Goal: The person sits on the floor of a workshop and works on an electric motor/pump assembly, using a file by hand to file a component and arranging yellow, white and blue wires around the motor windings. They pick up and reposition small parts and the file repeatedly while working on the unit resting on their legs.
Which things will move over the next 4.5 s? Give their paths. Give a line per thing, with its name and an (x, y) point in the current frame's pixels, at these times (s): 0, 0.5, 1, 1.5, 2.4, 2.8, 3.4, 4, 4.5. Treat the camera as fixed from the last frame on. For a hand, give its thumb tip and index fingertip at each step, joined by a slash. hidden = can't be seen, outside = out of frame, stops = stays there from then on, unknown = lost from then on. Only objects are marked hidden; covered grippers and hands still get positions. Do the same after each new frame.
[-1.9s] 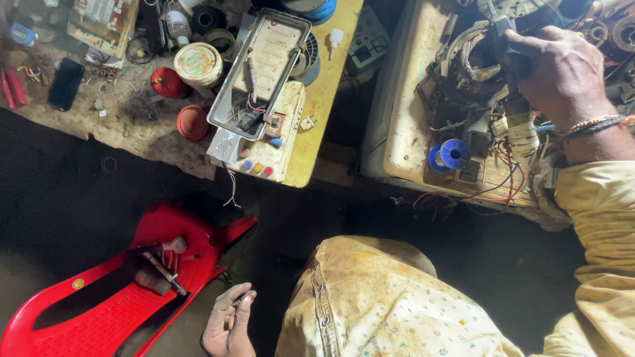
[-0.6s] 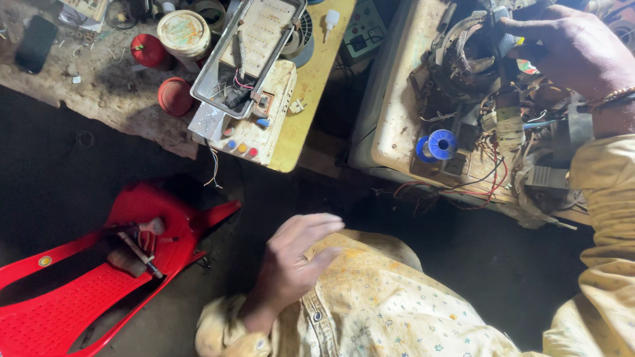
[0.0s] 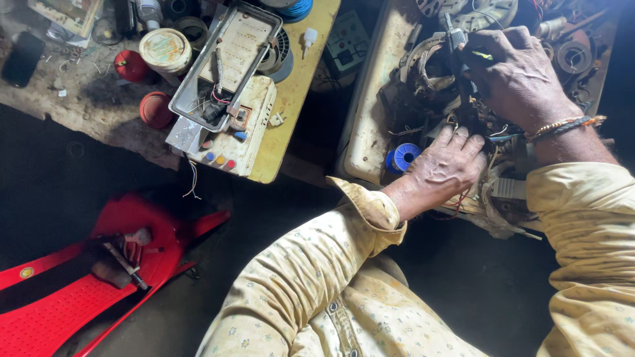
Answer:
flat textured grey strip (file-like): (462, 48) (459, 49) (446, 60) (448, 57) (450, 53) (449, 48) (440, 39) (436, 35) (434, 36)
left hand: (470, 168)/(473, 155) (466, 159)/(460, 157) (450, 160)/(445, 157) (455, 165)/(447, 163) (460, 169)/(454, 167) (460, 166)/(457, 162) (455, 162)/(453, 158) (452, 162)/(449, 160) (449, 159)/(443, 159)
right hand: (472, 81)/(463, 59) (463, 74)/(458, 46) (445, 85)/(440, 45) (451, 84)/(447, 46) (475, 107)/(451, 75) (482, 104)/(450, 71) (470, 100)/(438, 71) (472, 107)/(433, 76) (468, 108)/(435, 79)

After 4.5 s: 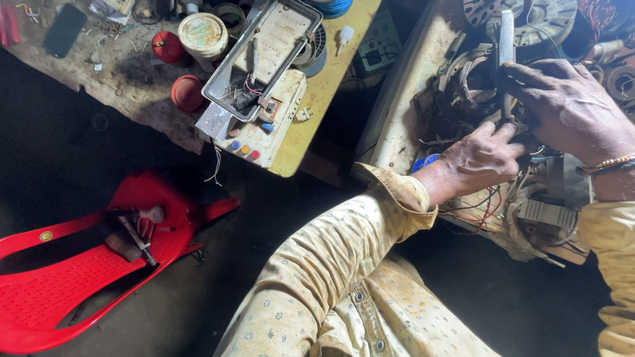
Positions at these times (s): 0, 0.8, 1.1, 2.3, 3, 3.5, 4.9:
flat textured grey strip (file-like): (507, 42) (503, 24) (500, 23) (507, 66) (507, 62) (506, 52) (507, 67)
left hand: (500, 165)/(494, 165) (505, 164)/(513, 160) (506, 159)/(523, 155) (500, 167)/(496, 168) (502, 163)/(523, 148) (495, 166)/(495, 167) (500, 166)/(498, 162)
right hand: (531, 117)/(501, 85) (505, 38)/(512, 31) (507, 39)/(514, 28) (507, 84)/(509, 56) (501, 81)/(501, 51) (511, 59)/(508, 41) (500, 88)/(507, 58)

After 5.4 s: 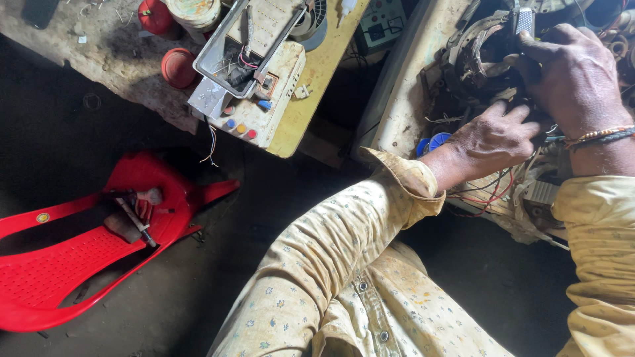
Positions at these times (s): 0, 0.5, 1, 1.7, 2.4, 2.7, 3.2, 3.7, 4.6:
flat textured grey strip (file-like): (524, 28) (527, 57) (514, 46) (176, 256) outside outside outside outside outside
left hand: (513, 147)/(508, 147) (504, 155)/(499, 156) (499, 153)/(507, 132) (157, 275)/(132, 276) outside outside outside outside outside
right hand: (520, 71)/(528, 52) (518, 78)/(530, 43) (540, 67)/(547, 46) (201, 253)/(202, 251) outside outside outside outside outside

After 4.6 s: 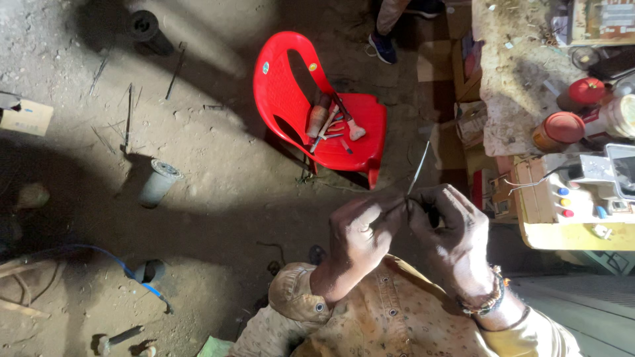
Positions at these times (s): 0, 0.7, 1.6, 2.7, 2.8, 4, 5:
flat textured grey strip (file-like): (419, 171) (424, 182) (385, 177) (162, 209) (147, 196) hidden outside
left hand: (394, 208)/(395, 195) (400, 211)/(410, 204) (392, 212)/(397, 204) (129, 226)/(129, 227) (114, 217)/(116, 219) outside outside
right hand: (415, 206)/(415, 198) (433, 209)/(434, 207) (412, 225)/(412, 208) (195, 204)/(191, 194) (185, 190)/(180, 184) outside outside

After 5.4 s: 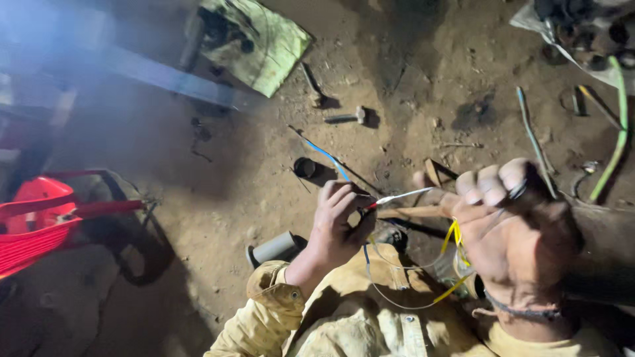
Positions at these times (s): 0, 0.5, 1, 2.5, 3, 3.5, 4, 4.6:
flat textured grey strip (file-like): (518, 190) (399, 257) (389, 267) (377, 264) (391, 195) (370, 183) (389, 288) (356, 177)
white motor lead wire with red end: (383, 200) (357, 203) (357, 209) (367, 220) (384, 218) (370, 218) (378, 248) (365, 223)
left hand: (370, 214)/(369, 201) (366, 228)/(368, 218) (367, 232)/(366, 222) (377, 228)/(377, 221) (387, 232)/(388, 217) (380, 229)/(376, 214) (385, 243)/(395, 233) (392, 254)/(381, 228)
right hand: (539, 202)/(505, 203) (404, 233)/(400, 229) (396, 241)/(395, 232) (386, 252)/(367, 250) (385, 191)/(389, 182) (397, 205)/(404, 178) (413, 257)/(375, 258) (379, 200)/(385, 202)

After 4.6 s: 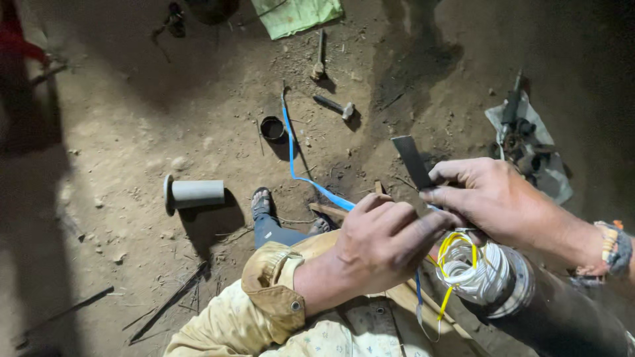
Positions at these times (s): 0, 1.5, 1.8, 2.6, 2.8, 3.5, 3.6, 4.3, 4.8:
flat textured grey strip (file-like): (413, 165) (432, 241) (444, 253) (417, 239) (429, 248) (407, 183) (404, 186) (435, 256) (380, 245)
white motor lead wire with red end: (437, 210) (426, 243) (430, 248) (423, 243) (422, 252) (420, 241) (422, 239) (418, 251) (414, 242)
left hand: (430, 249)/(443, 222) (415, 251)/(413, 244) (411, 251)/(422, 247) (415, 252)/(414, 240) (405, 256)/(417, 249) (419, 248)/(407, 235) (421, 250)/(416, 234) (402, 254)/(415, 248) (412, 247)/(420, 243)
right hand: (428, 196)/(426, 200) (429, 237)/(420, 197) (449, 271)/(413, 242) (424, 233)/(413, 201) (441, 274)/(405, 234) (409, 216)/(412, 221) (406, 216)/(412, 220) (438, 278)/(405, 258) (431, 251)/(407, 222)

